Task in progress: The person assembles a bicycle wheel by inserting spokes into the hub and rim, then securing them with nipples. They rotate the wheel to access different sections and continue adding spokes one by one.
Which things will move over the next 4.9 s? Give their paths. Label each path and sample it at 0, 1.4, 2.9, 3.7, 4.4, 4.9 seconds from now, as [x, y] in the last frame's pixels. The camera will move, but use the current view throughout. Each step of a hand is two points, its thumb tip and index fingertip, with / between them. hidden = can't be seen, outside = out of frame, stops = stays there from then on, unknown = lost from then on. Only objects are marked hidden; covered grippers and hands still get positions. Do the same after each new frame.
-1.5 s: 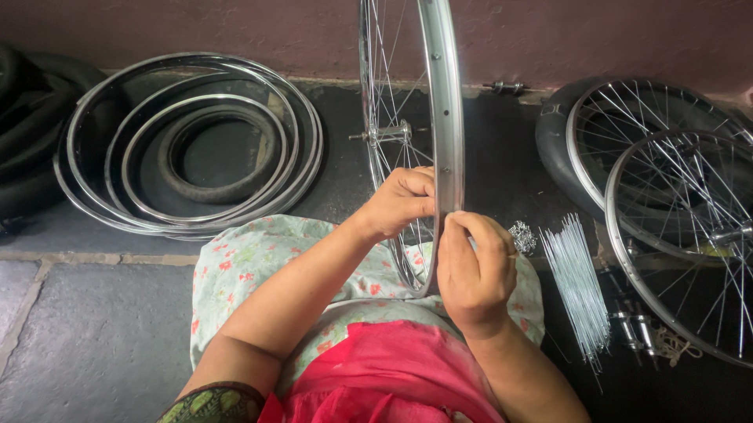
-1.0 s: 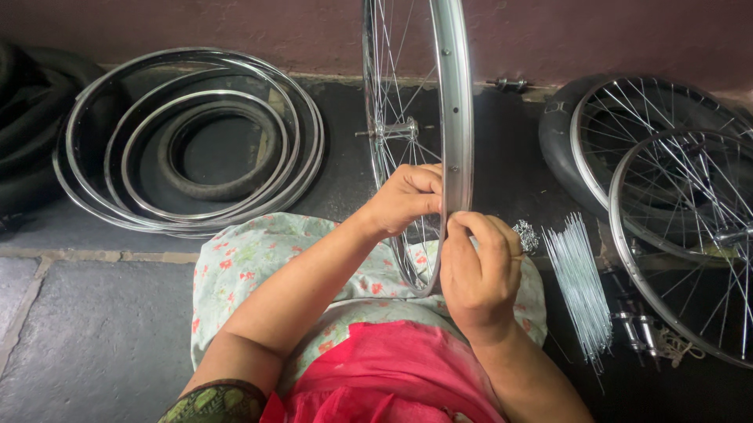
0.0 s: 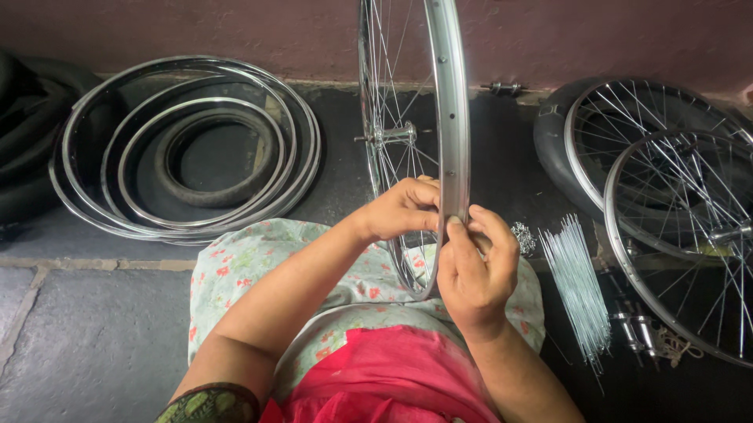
left hand: [443, 229]/[456, 222] [444, 201]/[441, 208] [451, 211]/[457, 213] [450, 216]/[454, 214] stops
right hand: [461, 232]/[454, 218] [455, 223]/[455, 216] [467, 219]/[465, 211] [465, 217]/[466, 211] [464, 212]/[465, 207] [461, 213]/[459, 205]

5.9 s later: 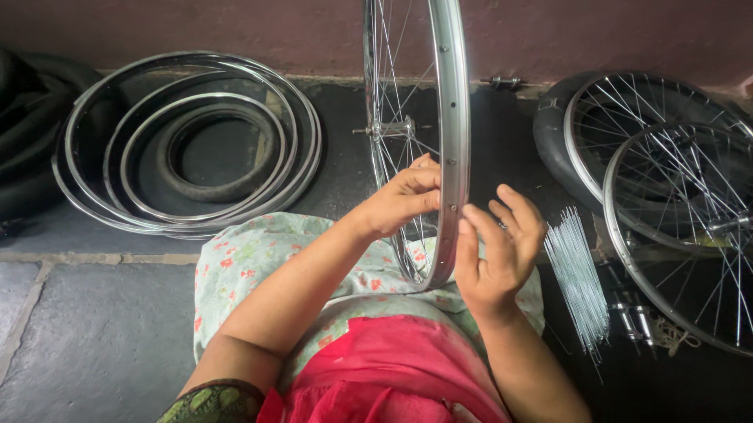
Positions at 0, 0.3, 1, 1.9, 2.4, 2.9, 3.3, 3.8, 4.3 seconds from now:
partly laced silver bicycle wheel: [409, 128] [408, 129] [408, 127] [406, 125] [362, 117] [364, 122] [372, 123] [358, 126] [352, 121]
thin steel spoke: hidden hidden hidden hidden hidden hidden hidden [550, 271] [439, 143]
left hand: [446, 203]/[456, 204] [442, 204]/[456, 201] [434, 197]/[453, 182] [435, 185]/[450, 192] [282, 151]/[279, 125] [294, 234]/[271, 211] [276, 185]/[265, 136] [254, 226]/[251, 178] [245, 206]/[234, 165]
right hand: [466, 221]/[473, 204] [453, 221]/[452, 209] [443, 254]/[466, 236] [434, 246]/[453, 226] [367, 267]/[353, 249] [561, 313]/[586, 309] [570, 311]/[575, 315] [571, 302]/[581, 280] [470, 178]/[462, 166]

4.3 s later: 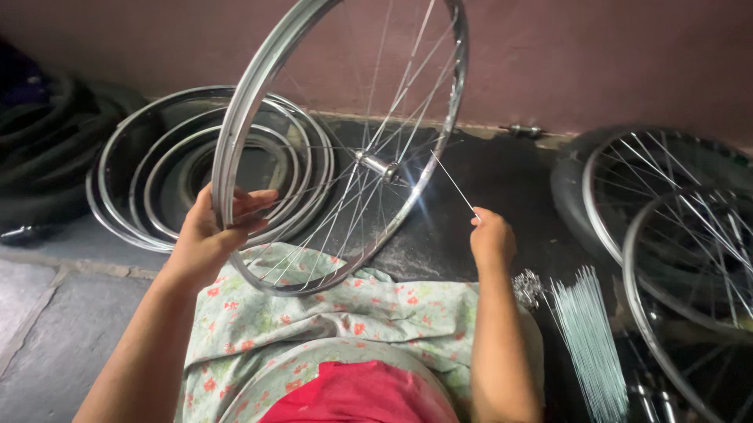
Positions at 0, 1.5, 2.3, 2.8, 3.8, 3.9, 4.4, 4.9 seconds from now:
partly laced silver bicycle wheel: [362, 159] [340, 154] [343, 155] [353, 158] [379, 163] [383, 163] stops
thin steel spoke: [454, 184] [427, 178] [415, 189] [429, 192] [360, 148] [361, 150] [366, 151] [321, 143]
left hand: [250, 232]/[243, 192] [218, 226]/[195, 168] [229, 225]/[203, 171] [233, 232]/[212, 176] [262, 210]/[280, 175] [296, 163]/[325, 167] [346, 140]/[353, 133] [294, 118]/[300, 118]
right hand: [484, 222]/[477, 210] [456, 230]/[450, 217] [465, 228]/[456, 218] [472, 220]/[470, 213] [398, 173]/[409, 163] [400, 174]/[411, 163] stops

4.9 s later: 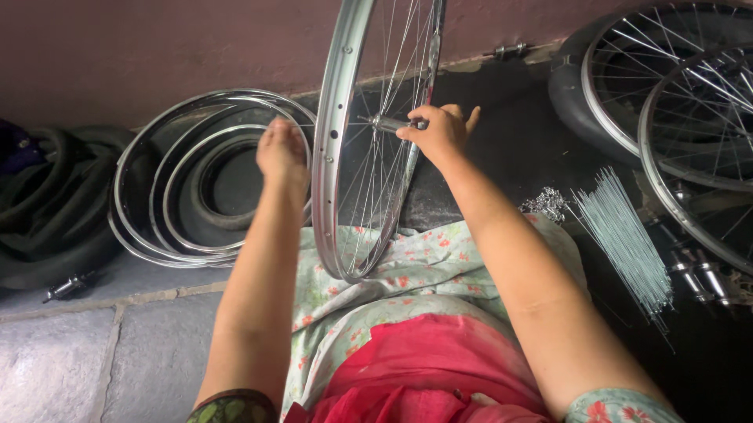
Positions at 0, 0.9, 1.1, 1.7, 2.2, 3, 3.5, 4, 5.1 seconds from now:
partly laced silver bicycle wheel: [381, 123] [372, 125] [366, 126] [368, 126] [358, 125] [364, 124] [374, 123] [369, 115] [414, 120]
thin steel spoke: [313, 125] [330, 116] [325, 109] [347, 99] [338, 111] [342, 166] [353, 156] [342, 143] hidden
left hand: [279, 108]/[285, 106] [255, 99]/[257, 103] [287, 91]/[271, 86] [334, 72]/[330, 64] [311, 91]/[319, 94] [284, 209]/[322, 191] [319, 210]/[315, 180] [292, 176]/[288, 139] [455, 205]/[435, 167]
right hand: [399, 135]/[411, 120] [391, 137]/[403, 116] [390, 133]/[399, 116] [395, 131]/[401, 114] [386, 131]/[393, 113] [393, 133]/[397, 107] [561, 214]/[562, 202] [551, 227]/[552, 225] [434, 291]/[437, 282]

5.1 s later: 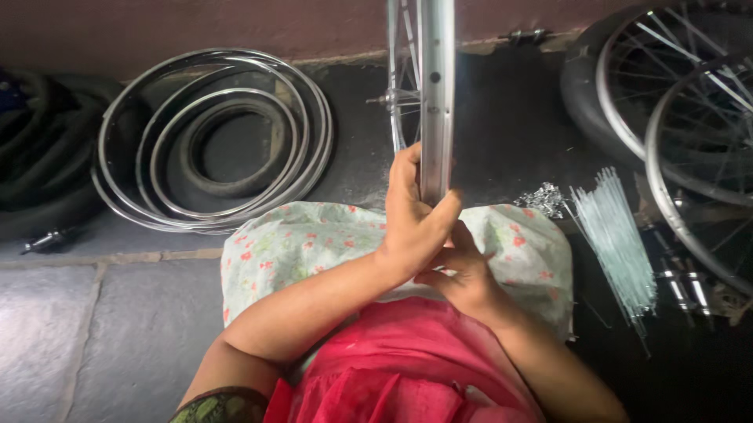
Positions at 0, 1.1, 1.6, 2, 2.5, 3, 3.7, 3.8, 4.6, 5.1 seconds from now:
partly laced silver bicycle wheel: [418, 99] [387, 105] [390, 101] [371, 92] [347, 101] [343, 113] [348, 130] [350, 131] [347, 131] [344, 131]
left hand: [452, 192]/[435, 150] [427, 165]/[432, 166] [450, 137]/[454, 129] [409, 133]/[386, 107] [311, 187]/[302, 143] [226, 289]/[211, 254] [238, 327]/[216, 308] [240, 327]/[220, 307] [239, 328]/[219, 310] [242, 330]/[218, 326]
right hand: [421, 277]/[425, 268] [437, 264]/[439, 257] [451, 252]/[455, 247] [391, 250]/[393, 243] [440, 214]/[438, 210] [427, 182]/[430, 177] [435, 177]/[442, 179] [439, 182]/[440, 189] [433, 195]/[431, 186] [432, 194]/[435, 186]

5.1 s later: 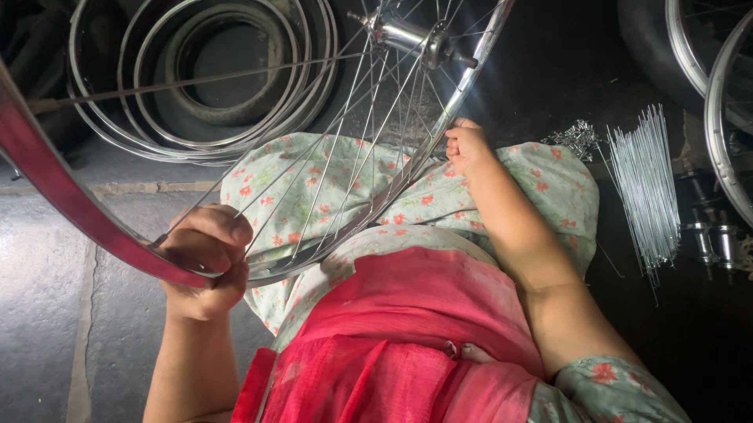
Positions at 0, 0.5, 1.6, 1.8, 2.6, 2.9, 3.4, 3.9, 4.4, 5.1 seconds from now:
partly laced silver bicycle wheel: [351, 51] [351, 54] [364, 70] [363, 70] [365, 78] [367, 80] [365, 78] [368, 78] [373, 77] [379, 76]
left hand: [245, 267]/[219, 263] [241, 278]/[212, 276] [224, 280]/[196, 283] [225, 281]/[197, 286] [225, 280]/[200, 285] [226, 277]/[203, 289] [226, 273]/[204, 287] [217, 266]/[232, 252] [209, 248]/[239, 238] [218, 243]/[245, 235]
right hand: [445, 130]/[449, 121] [440, 123]/[461, 127] [499, 53]/[504, 49] [497, 53]/[505, 48] [519, 25]/[529, 10] [519, 28]/[530, 11] [540, 11]/outside outside outside outside

